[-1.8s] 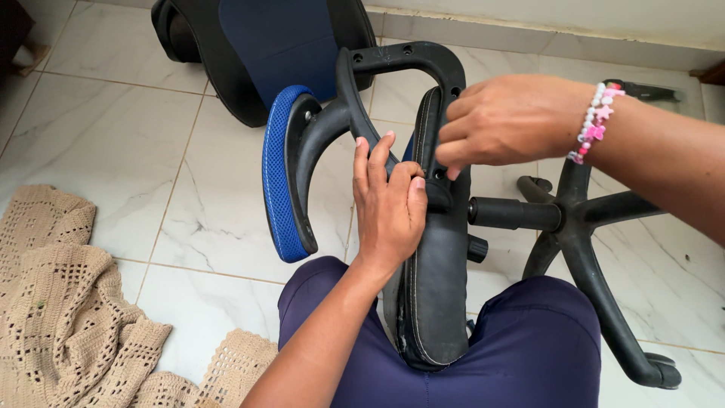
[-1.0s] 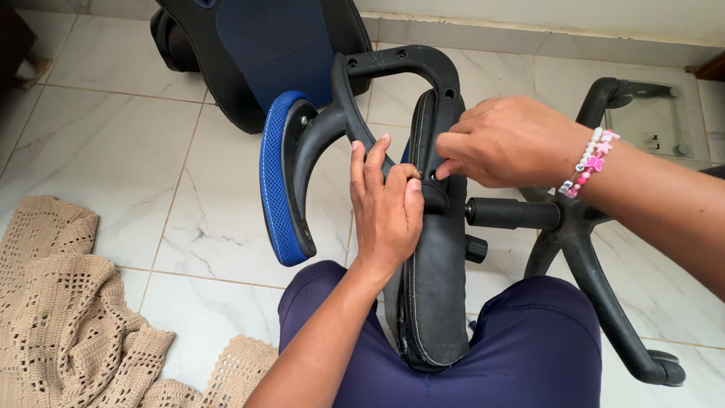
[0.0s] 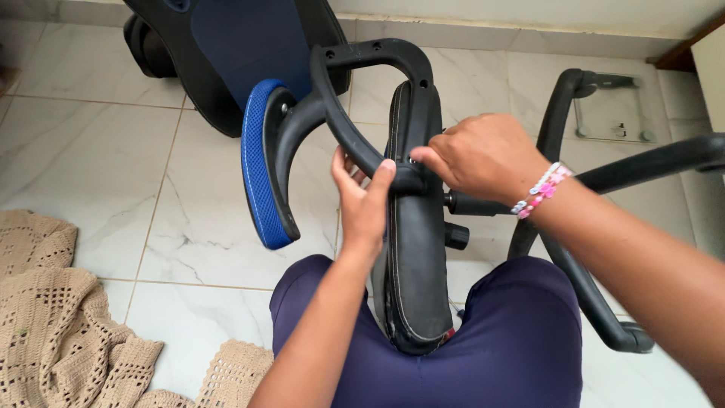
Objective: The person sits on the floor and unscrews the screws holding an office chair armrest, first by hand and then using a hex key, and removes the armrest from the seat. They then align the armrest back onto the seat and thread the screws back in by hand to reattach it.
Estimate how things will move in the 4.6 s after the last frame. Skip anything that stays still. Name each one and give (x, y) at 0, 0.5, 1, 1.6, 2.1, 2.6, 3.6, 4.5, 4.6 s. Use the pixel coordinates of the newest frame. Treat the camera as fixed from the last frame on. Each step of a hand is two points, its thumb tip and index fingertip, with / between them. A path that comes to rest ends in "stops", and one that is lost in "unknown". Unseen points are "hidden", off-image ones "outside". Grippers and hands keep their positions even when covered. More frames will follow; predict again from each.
black armrest with blue pad: (313, 110) (314, 106) (315, 108) (314, 109) (311, 106) (308, 114) (301, 138) stops
black hex key: hidden hidden hidden (425, 150) (429, 106) (433, 57) (433, 76) (427, 89) (425, 87)
silver screw: (424, 83) (424, 83) (424, 83) (424, 83) (424, 83) (425, 74) (422, 94) (422, 103) (420, 102)
left hand: (386, 168)/(350, 147) (389, 159)/(383, 142) (393, 156)/(389, 138) (394, 160)/(389, 143) (382, 140)/(377, 130) (377, 153)/(372, 145) (371, 186)/(366, 172) stops
right hand: (417, 156)/(456, 165) (421, 129)/(435, 166) (426, 168)/(413, 147) (413, 157)/(404, 148) (436, 114)/(424, 106) (402, 44)/(396, 37) (416, 73)/(409, 65) (405, 100)/(414, 89) (401, 95)/(413, 84)

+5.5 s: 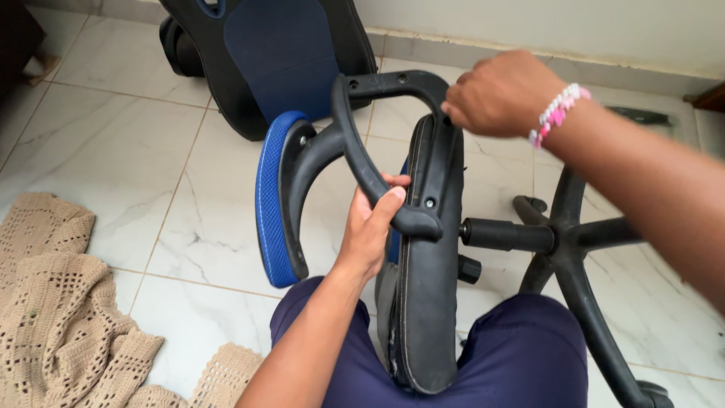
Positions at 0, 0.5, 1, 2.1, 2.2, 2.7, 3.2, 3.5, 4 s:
office chair seat with wheeled base: (428, 263) (428, 263) (428, 263) (419, 215) (418, 212) (436, 225) (408, 197) (404, 180) (395, 175)
black armrest with blue pad: (328, 142) (333, 137) (327, 130) (341, 87) (341, 83) (377, 70) (350, 70) (373, 64) (370, 84)
black hex key: hidden hidden (483, 52) (626, 299) (613, 305) (611, 327) (584, 324) (572, 312) (570, 311)
silver screw: (446, 119) (451, 108) (456, 95) (456, 95) (456, 95) hidden hidden hidden hidden
left hand: (397, 194)/(392, 179) (402, 184)/(398, 171) (401, 166)/(401, 153) (439, 353)/(369, 273) (427, 334)/(369, 268) (448, 226)/(419, 156) (427, 108)/(411, 94) (427, 111)/(386, 65) (385, 325)/(334, 243)
right hand: (433, 104)/(458, 107) (424, 92)/(460, 108) (500, 35)/(484, 65) (623, 318)/(610, 319) (612, 318)/(615, 324) (614, 333)/(613, 340) (587, 334)/(588, 340) (576, 326)/(577, 333) (575, 326)/(577, 332)

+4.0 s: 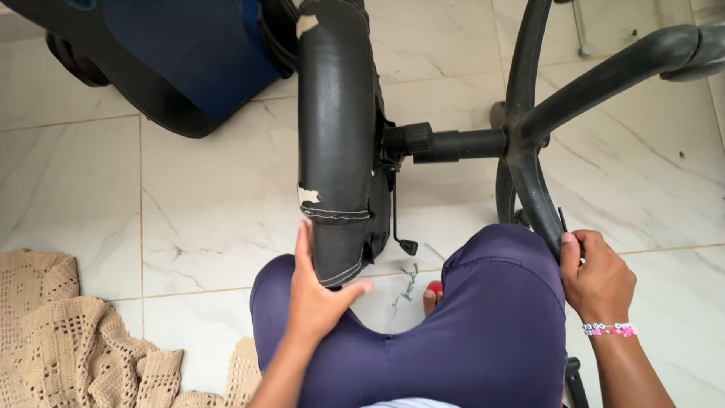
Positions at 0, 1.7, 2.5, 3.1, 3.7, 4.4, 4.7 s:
office chair seat with wheeled base: (340, 136) (380, 113) (388, 100) (385, 89) (382, 89) (352, 151) (359, 147)
black armrest with blue pad: (275, 40) (323, 175) (311, 196) (312, 204) stops
black hex key: (562, 221) (597, 210) (588, 206) (680, 251) (583, 325) (504, 385) hidden
left hand: (372, 290)/(300, 224) outside (414, 184)/(360, 128) (410, 184)/(351, 120) (400, 188)/(353, 128) (294, 155)/(292, 133) unknown
right hand: (568, 236)/(572, 240) (599, 216)/(602, 221) (588, 208)/(592, 212) (684, 247)/(675, 239) (585, 355)/(563, 353) (500, 375)/(496, 386) (483, 384)/(479, 385)

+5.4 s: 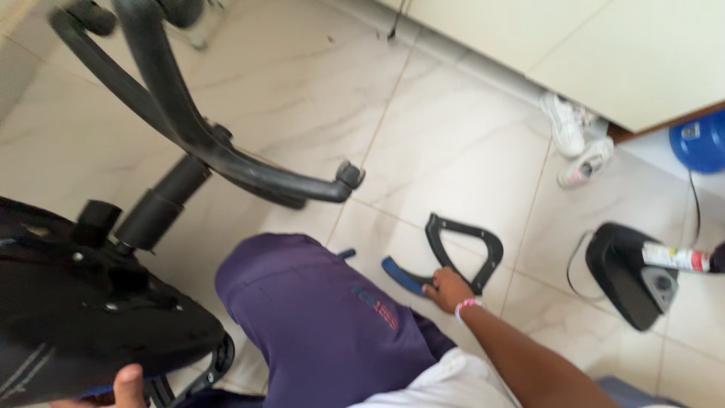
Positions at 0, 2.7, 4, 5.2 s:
office chair seat with wheeled base: (91, 300) (35, 308) stops
black armrest with blue pad: (444, 278) (292, 160) outside outside
left hand: (134, 344)/(45, 337) (233, 372)/(96, 379) outside outside
right hand: (406, 281)/(422, 273) outside/(301, 6) outside (20, 330)/(40, 280)

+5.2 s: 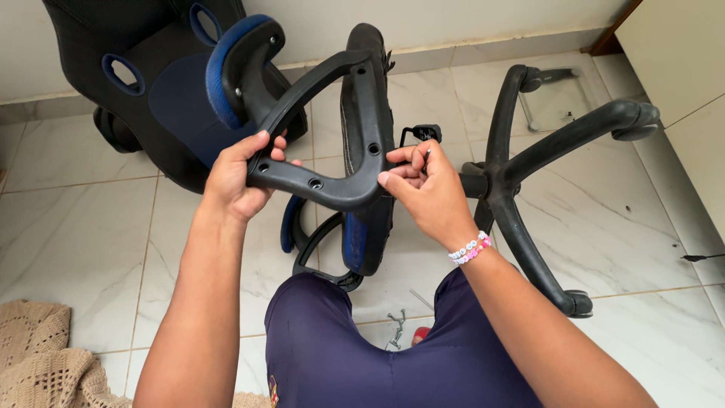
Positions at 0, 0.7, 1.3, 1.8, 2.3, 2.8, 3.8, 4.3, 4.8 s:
black armrest with blue pad: (266, 113) (263, 131) (301, 171) (292, 172) (261, 158) (248, 131) (273, 173) (266, 151) (278, 154)
black hex key: hidden hidden hidden hidden hidden (477, 258) (454, 337) (440, 388) (430, 341)
silver screw: hidden hidden hidden hidden hidden (465, 272) (401, 370) (423, 400) (408, 349)
left hand: (268, 123)/(284, 123) (268, 129)/(284, 135) (263, 133)/(285, 136) (249, 134)/(271, 139) (241, 116)/(264, 123) (232, 148)/(249, 152) (289, 195)/(289, 198) (284, 169)/(283, 178) (293, 173)/(292, 180)
right hand: (380, 171)/(412, 163) (458, 154)/(456, 167) (465, 289)/(461, 292) (394, 300)/(402, 295) (400, 271)/(405, 271) (452, 262)/(444, 261) (387, 338)/(380, 340) (416, 367)/(406, 368) (407, 330)/(402, 328)

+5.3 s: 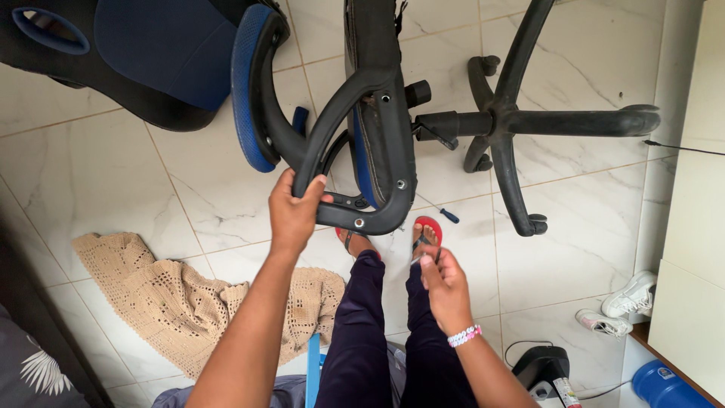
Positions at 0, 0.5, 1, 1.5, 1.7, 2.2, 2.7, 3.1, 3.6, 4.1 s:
black hex key: (436, 256) (426, 191) (422, 190) (419, 190) (420, 188) (429, 186) (423, 188) stops
silver screw: (419, 260) (407, 184) stops
right hand: (423, 256)/(419, 248) (416, 193)/(414, 181) (419, 189)/(408, 177) (417, 191)/(406, 175) (413, 191)/(408, 178) (411, 192)/(426, 187) (411, 192)/(409, 178) (405, 188)/(422, 189) (414, 194)/(406, 181) (400, 194)/(411, 182)

